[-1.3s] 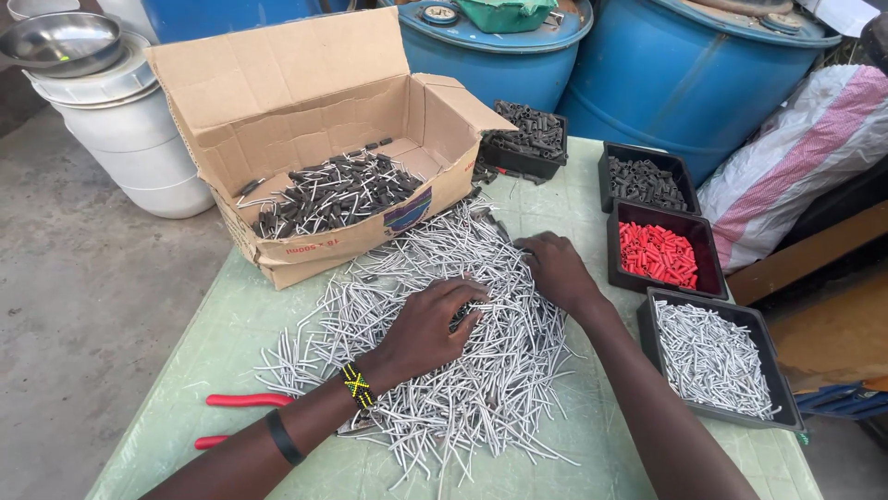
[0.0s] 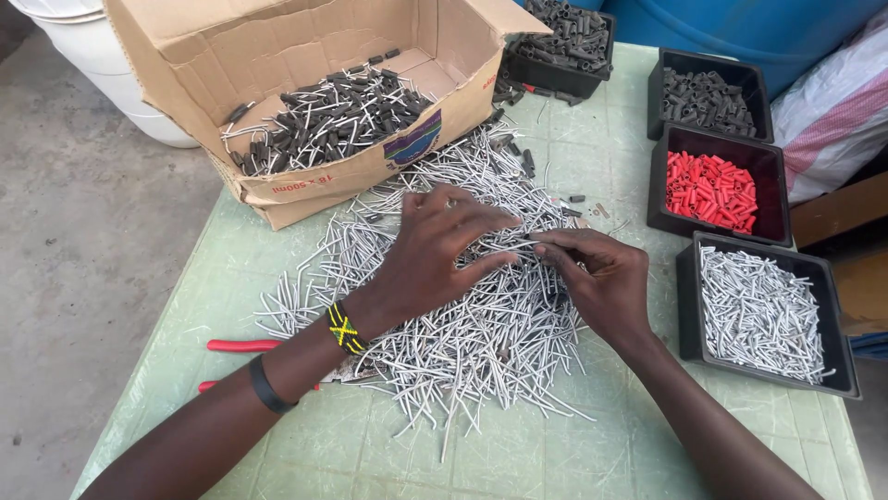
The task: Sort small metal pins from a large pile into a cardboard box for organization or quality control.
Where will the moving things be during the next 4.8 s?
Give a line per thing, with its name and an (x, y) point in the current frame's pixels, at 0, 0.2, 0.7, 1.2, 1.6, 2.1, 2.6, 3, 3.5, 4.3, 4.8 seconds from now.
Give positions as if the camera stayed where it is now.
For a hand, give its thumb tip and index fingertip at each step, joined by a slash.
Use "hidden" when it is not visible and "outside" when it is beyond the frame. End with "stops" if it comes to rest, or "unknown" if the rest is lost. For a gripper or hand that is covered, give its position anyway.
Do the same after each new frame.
thin white metal pin: (524, 244) (547, 242) hidden hidden hidden hidden hidden hidden hidden hidden hidden
left hand: (515, 256)/(515, 224) (506, 253)/(512, 245) (500, 291)/(503, 270) (491, 271)/(494, 261) (484, 269)/(495, 260) (490, 264)/(500, 256) (531, 207)/(559, 205) (520, 195)/(530, 198) (504, 205)/(509, 206) (496, 204)/(511, 212) (496, 208)/(509, 214)
right hand: (541, 246)/(540, 234) (538, 247)/(537, 228) (537, 261)/(531, 245) (590, 271)/(579, 238) (582, 253)/(583, 212) (601, 254)/(601, 217) (593, 242)/(588, 217) (566, 226)/(569, 211) (558, 229)/(561, 212) (557, 205)/(557, 193) (590, 204)/(584, 199)

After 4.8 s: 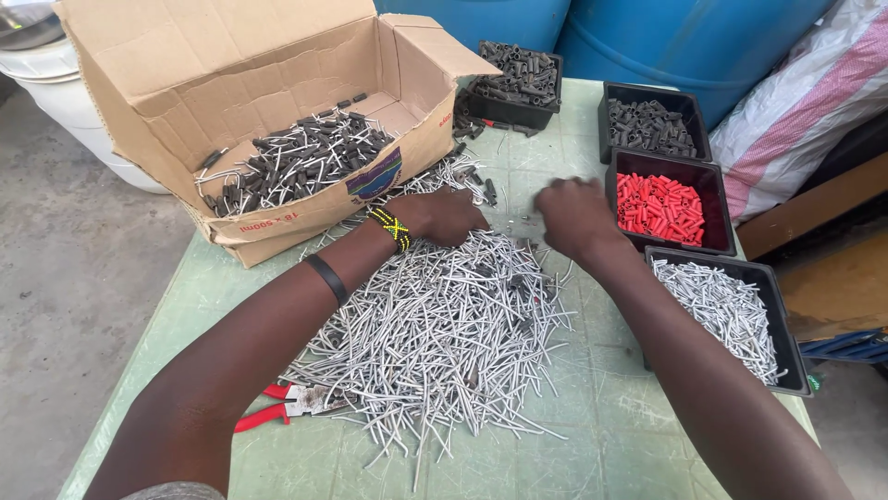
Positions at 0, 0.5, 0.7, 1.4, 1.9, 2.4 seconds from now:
flat rectangular metal plate: hidden hidden hidden (606, 295) (610, 232) (520, 197)
left hand: (463, 233)/(477, 238) (448, 238)/(467, 244) (446, 242)/(466, 252) (432, 244)/(478, 248) (439, 240)/(485, 242) (440, 247)/(454, 256)
right hand: (550, 225)/(544, 220) (536, 249)/(521, 251) (548, 266)/(539, 267) (624, 275)/(625, 266) (637, 190)/(610, 191) (557, 172)/(549, 161)

